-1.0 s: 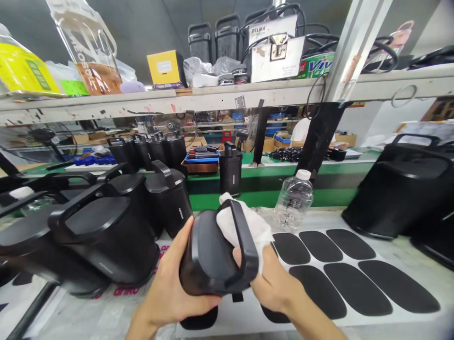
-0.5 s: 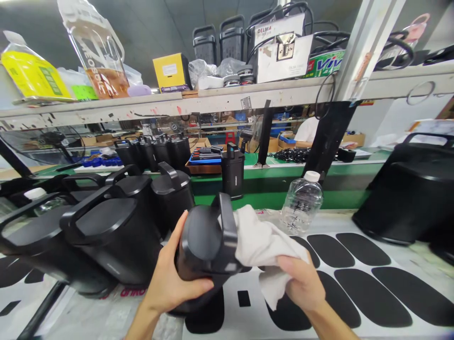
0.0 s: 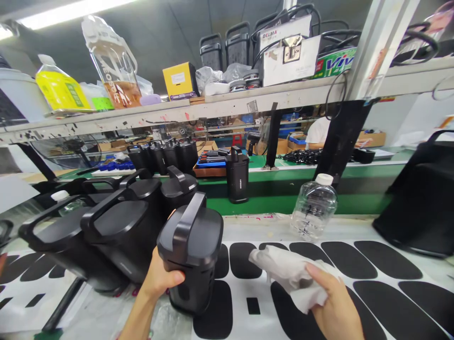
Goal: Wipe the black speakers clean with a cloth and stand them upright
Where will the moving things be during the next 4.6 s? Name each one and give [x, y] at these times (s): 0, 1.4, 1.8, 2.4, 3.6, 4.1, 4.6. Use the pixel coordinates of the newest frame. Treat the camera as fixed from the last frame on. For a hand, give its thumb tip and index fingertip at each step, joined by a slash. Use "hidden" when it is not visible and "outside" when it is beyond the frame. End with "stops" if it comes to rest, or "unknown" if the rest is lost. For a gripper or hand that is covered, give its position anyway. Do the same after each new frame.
black speaker with handle: [192, 257] [251, 273] [258, 284] [277, 276] [244, 175] hidden hidden
black speaker with handle: [238, 177] [238, 177] [238, 177] [238, 177] [238, 177] [221, 176] [191, 176]
white cloth: [294, 272] [319, 250] [345, 285] [360, 260] [251, 188] [247, 174] [240, 151]
left hand: [182, 270]/[186, 233] [256, 295]/[261, 274] [202, 267]/[197, 249] [195, 247]/[207, 234] unknown
right hand: [302, 262]/[297, 260] [321, 228]/[311, 231] [326, 245]/[327, 252] [355, 228]/[338, 230] [249, 181]/[251, 180] unknown

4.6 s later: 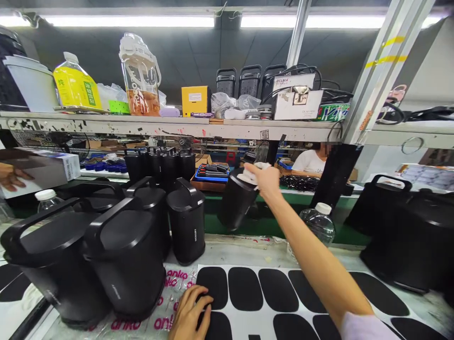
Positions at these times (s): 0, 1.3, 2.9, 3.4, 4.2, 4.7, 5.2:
black speaker with handle: [237, 199] hidden [248, 265] [242, 257] [270, 306] [277, 305] [279, 306]
white cloth: [253, 174] [369, 309] stops
black adhesive pad with square cutout: [295, 329] [295, 329] outside outside hidden hidden hidden
right hand: [246, 164]/[251, 168] [301, 339]/[308, 325] [311, 337]/[287, 320] outside [372, 304]/[389, 309] [346, 304]/[374, 314] [349, 309]/[374, 316]

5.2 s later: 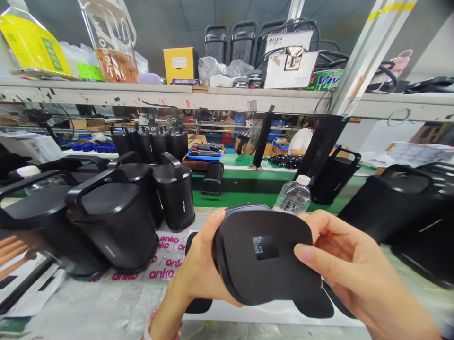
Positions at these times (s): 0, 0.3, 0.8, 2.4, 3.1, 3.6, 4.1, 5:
black adhesive pad with square cutout: [270, 253] [270, 253] [268, 254] [321, 223] [271, 253] stops
right hand: [292, 242]/[314, 249] [291, 242]/[312, 248] [287, 241]/[311, 248] [325, 224]/[349, 233] [291, 239]/[312, 247] [288, 240]/[310, 247] [288, 240]/[309, 247] [287, 237]/[307, 245]

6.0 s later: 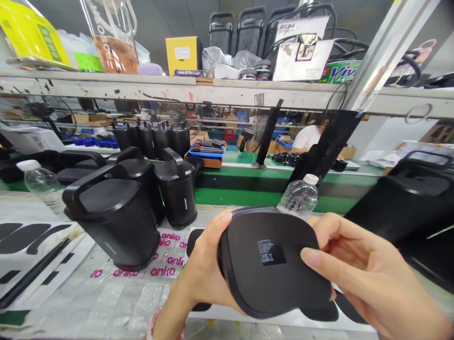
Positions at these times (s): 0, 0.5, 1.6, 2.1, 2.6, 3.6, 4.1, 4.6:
black speaker with handle: [261, 262] [263, 264] [216, 221] [218, 219] [226, 234] [243, 233] [247, 233] [242, 234]
white cloth: [344, 268] [344, 268] [344, 268] [344, 268] [344, 268] [321, 241] [220, 217] hidden
black adhesive pad with square cutout: [277, 260] [277, 262] [206, 200] [206, 196] [170, 201] hidden hidden hidden
left hand: [263, 311]/[230, 214] [263, 310]/[229, 221] [219, 233]/[182, 186] [219, 225]/[183, 183] [178, 226]/[181, 194] [207, 216]/[207, 213] [205, 216]/[210, 216] [206, 217]/[207, 217]

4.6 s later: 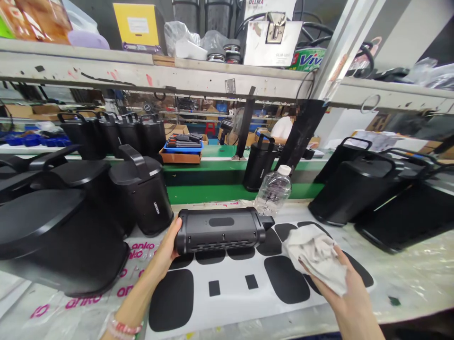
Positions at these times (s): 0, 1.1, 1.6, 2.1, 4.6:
black speaker with handle: [221, 231] [229, 245] [230, 244] [234, 243] [236, 245]
white cloth: hidden [271, 219] [283, 235] hidden [332, 178]
left hand: [181, 219]/[184, 219] [196, 271]/[189, 222] [194, 264]/[182, 217] [193, 272]/[192, 222] [195, 277]/[193, 222]

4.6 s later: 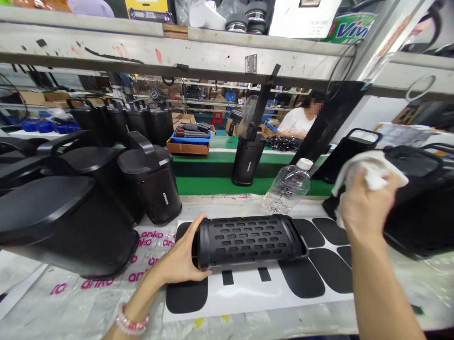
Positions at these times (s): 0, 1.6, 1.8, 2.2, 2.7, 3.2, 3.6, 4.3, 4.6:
black speaker with handle: [247, 241] [247, 253] [246, 252] [246, 254] [244, 234] [248, 234] [258, 242] [233, 243] [243, 245]
white cloth: [365, 175] hidden [339, 218] [309, 165] [316, 197] [334, 174] [308, 199] [303, 244] [301, 264]
clear plastic bottle with white cap: [288, 187] hidden [322, 190] [298, 193] [301, 191] [305, 188] [309, 186] stops
left hand: [204, 270]/[203, 215] [206, 273]/[203, 220] [207, 273]/[204, 220] [274, 291]/[284, 232] [251, 236]/[232, 202] [258, 239]/[235, 197] [259, 252]/[232, 195] [243, 248]/[215, 209] [253, 254]/[217, 201]

